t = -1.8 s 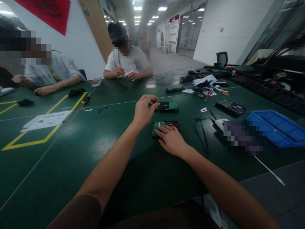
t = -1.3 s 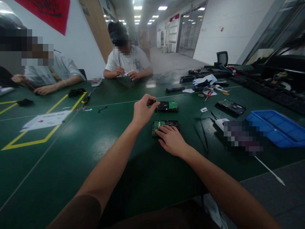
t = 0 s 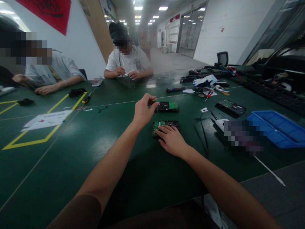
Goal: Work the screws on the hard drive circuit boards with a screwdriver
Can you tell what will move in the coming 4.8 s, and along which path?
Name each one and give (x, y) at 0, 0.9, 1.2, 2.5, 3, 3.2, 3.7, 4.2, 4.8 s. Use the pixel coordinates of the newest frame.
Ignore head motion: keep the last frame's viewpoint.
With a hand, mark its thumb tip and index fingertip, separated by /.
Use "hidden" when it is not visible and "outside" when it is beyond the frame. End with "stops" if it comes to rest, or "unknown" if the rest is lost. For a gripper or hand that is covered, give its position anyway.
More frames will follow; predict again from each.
left hand: (157, 103)/(155, 100) (162, 105)/(158, 101) (158, 104)/(159, 100) (156, 104)/(158, 99) (158, 105)/(158, 99) (159, 104)/(156, 100) (156, 103)/(160, 99) stops

